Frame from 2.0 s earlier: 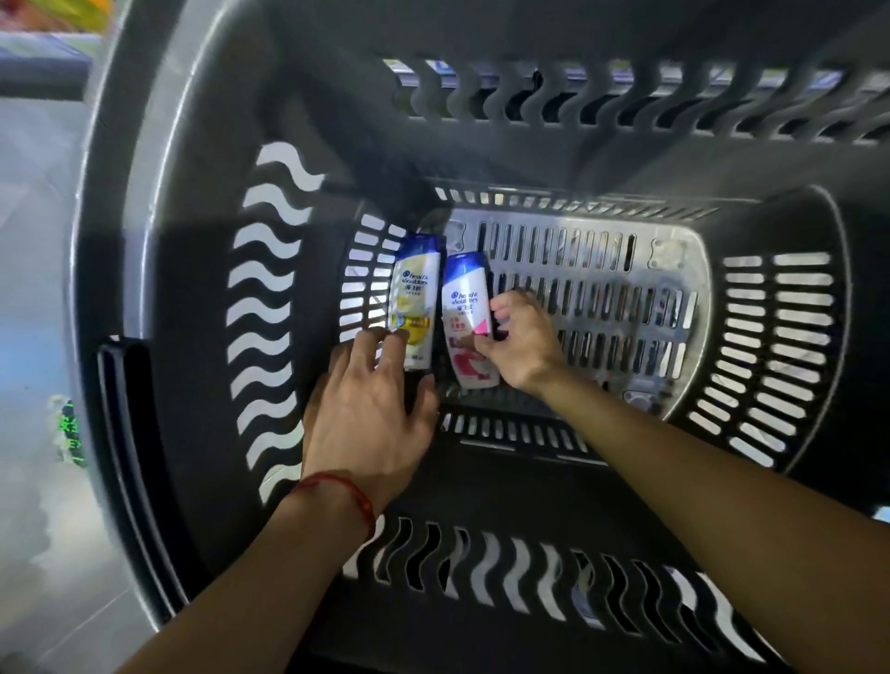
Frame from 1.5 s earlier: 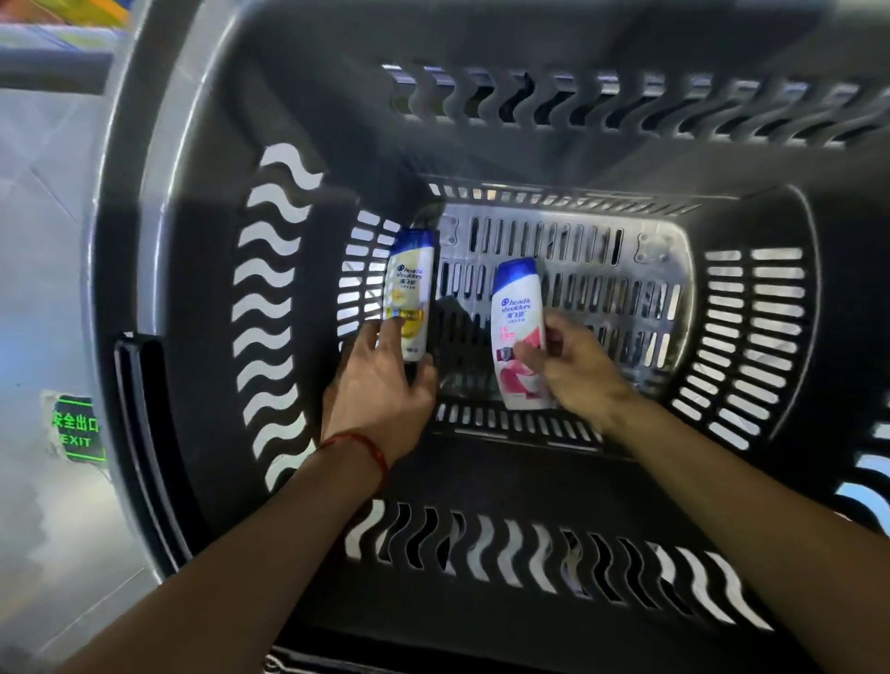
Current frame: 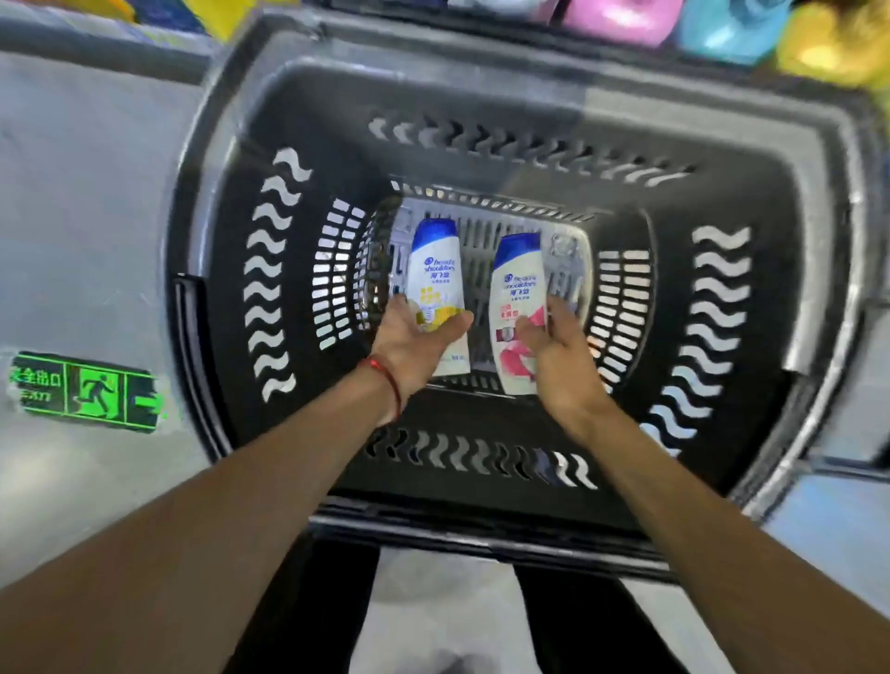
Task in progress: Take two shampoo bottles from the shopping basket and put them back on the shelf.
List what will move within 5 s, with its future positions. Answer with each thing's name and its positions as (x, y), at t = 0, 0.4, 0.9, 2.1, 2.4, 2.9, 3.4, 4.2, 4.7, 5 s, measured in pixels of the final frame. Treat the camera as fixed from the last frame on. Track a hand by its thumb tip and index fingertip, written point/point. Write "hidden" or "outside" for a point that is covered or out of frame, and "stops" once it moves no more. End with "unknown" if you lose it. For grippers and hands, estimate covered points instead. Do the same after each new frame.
white Head & Shoulders bottle with yellow label: (437, 295) (414, 388) hidden hidden hidden hidden hidden hidden hidden hidden
white Head & Shoulders bottle with pink label: (519, 313) (798, 496) hidden hidden hidden hidden hidden hidden hidden hidden
left hand: (465, 319)/(436, 311) (542, 529)/(438, 398) unknown
right hand: (519, 322)/(516, 300) (715, 492)/(716, 434) unknown

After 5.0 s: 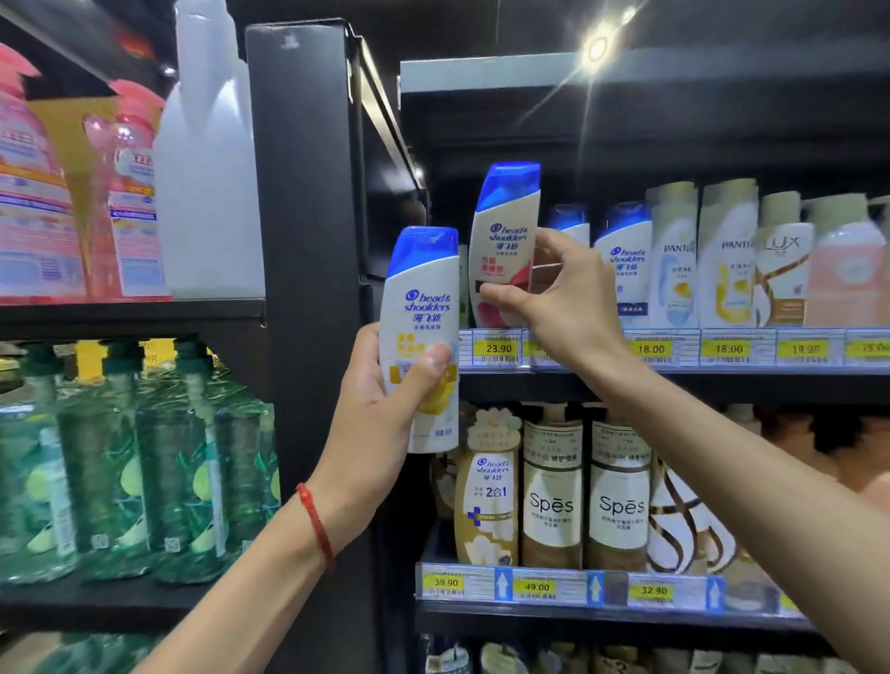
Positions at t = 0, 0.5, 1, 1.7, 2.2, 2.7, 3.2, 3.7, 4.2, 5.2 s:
white Head & Shoulders bottle with yellow label: (421, 339) (426, 352) (427, 362) (429, 349) (457, 232) (435, 237) (436, 271) stops
white Head & Shoulders bottle with pink label: (503, 247) (495, 266) (502, 269) (505, 270) (505, 270) (505, 270) (505, 270) (505, 270) (505, 270) (496, 277)
left hand: (441, 348)/(429, 328) (442, 356)/(434, 337) (444, 367)/(435, 347) (440, 360)/(437, 340) (479, 255)/(451, 231) (445, 243)/(424, 230) (442, 284)/(430, 266) (464, 303)/(422, 279) (460, 302)/(424, 284) (451, 268)/(417, 205)
right hand: (482, 288)/(507, 241) (475, 305)/(521, 255) (482, 305)/(527, 254) (527, 322)/(534, 292) (532, 380)/(542, 325) (537, 385)/(542, 324) (536, 386)/(545, 326) (536, 385)/(543, 325) (536, 385)/(544, 327) (481, 223)/(505, 196)

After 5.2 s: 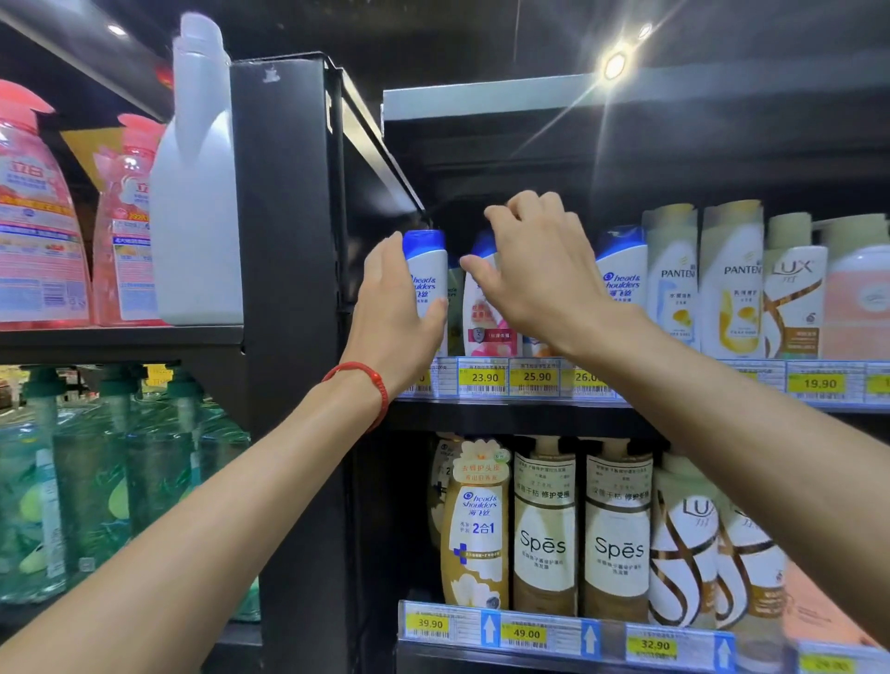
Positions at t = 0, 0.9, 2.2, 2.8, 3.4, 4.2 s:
white Head & Shoulders bottle with pink label: (485, 302) (482, 299) (474, 298) (483, 283) stops
left hand: (437, 293)/(402, 230) (440, 301)/(417, 246) (435, 330)/(407, 279) (473, 312)/(466, 244) (571, 268)/(555, 213) (564, 263)/(545, 214)
right hand: (466, 247)/(493, 219) (477, 263)/(488, 220) (469, 318)/(481, 220) (548, 259)/(545, 207) (615, 242)/(607, 225) (608, 310)/(605, 227)

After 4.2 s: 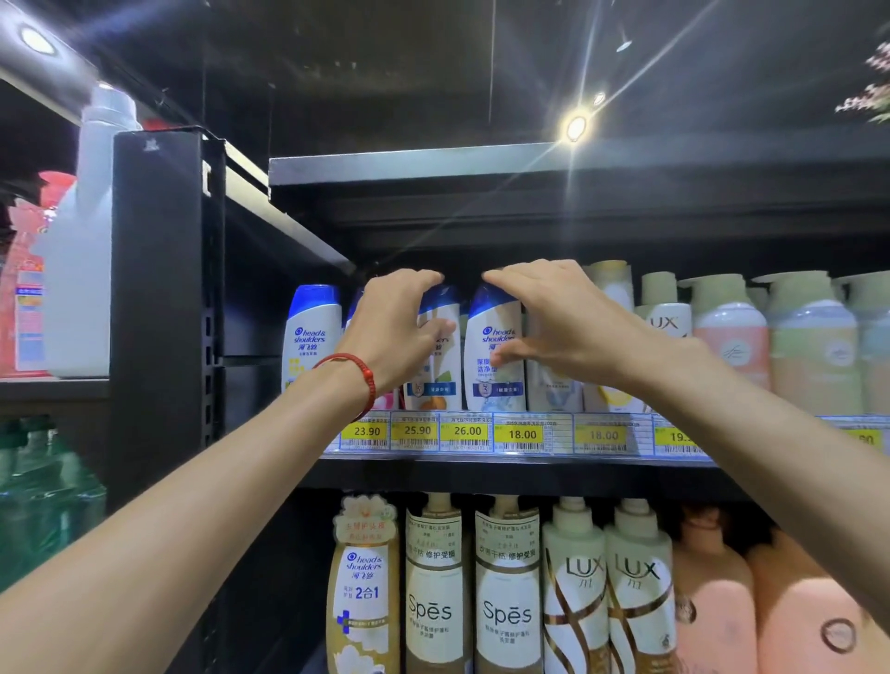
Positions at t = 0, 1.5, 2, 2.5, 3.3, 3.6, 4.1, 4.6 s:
left hand: (451, 317)/(436, 270) (574, 299)/(554, 256) (564, 297)/(554, 262) (570, 331)/(566, 290) outside outside outside outside
right hand: (492, 362)/(491, 282) (599, 288)/(615, 271) (599, 288)/(613, 268) (626, 329)/(626, 289) outside outside outside outside

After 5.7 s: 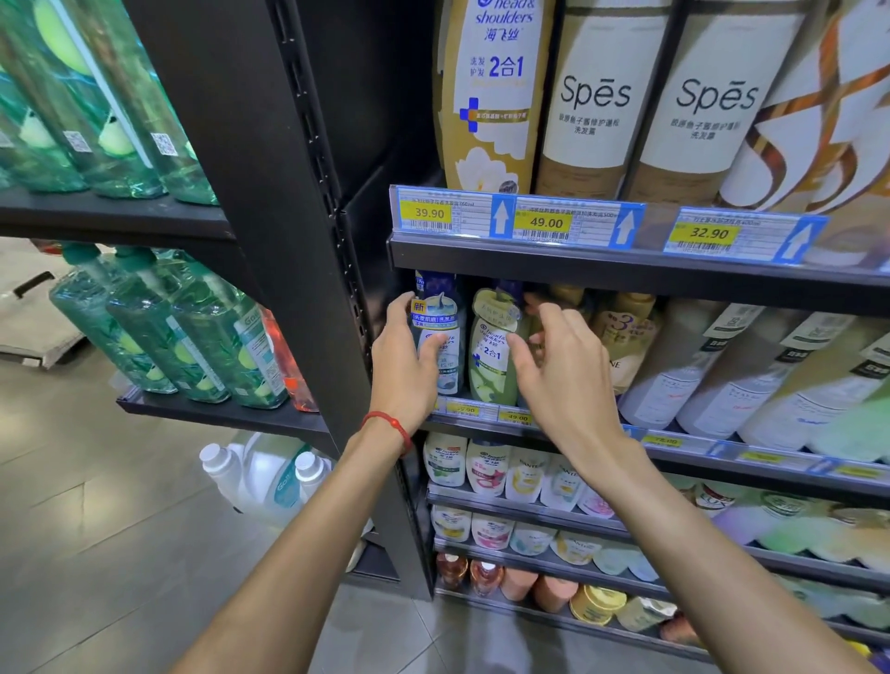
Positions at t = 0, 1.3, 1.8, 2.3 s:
left hand: (435, 330)/(411, 292) (442, 422)/(428, 373) (434, 434)/(430, 391) (434, 441)/(435, 396)

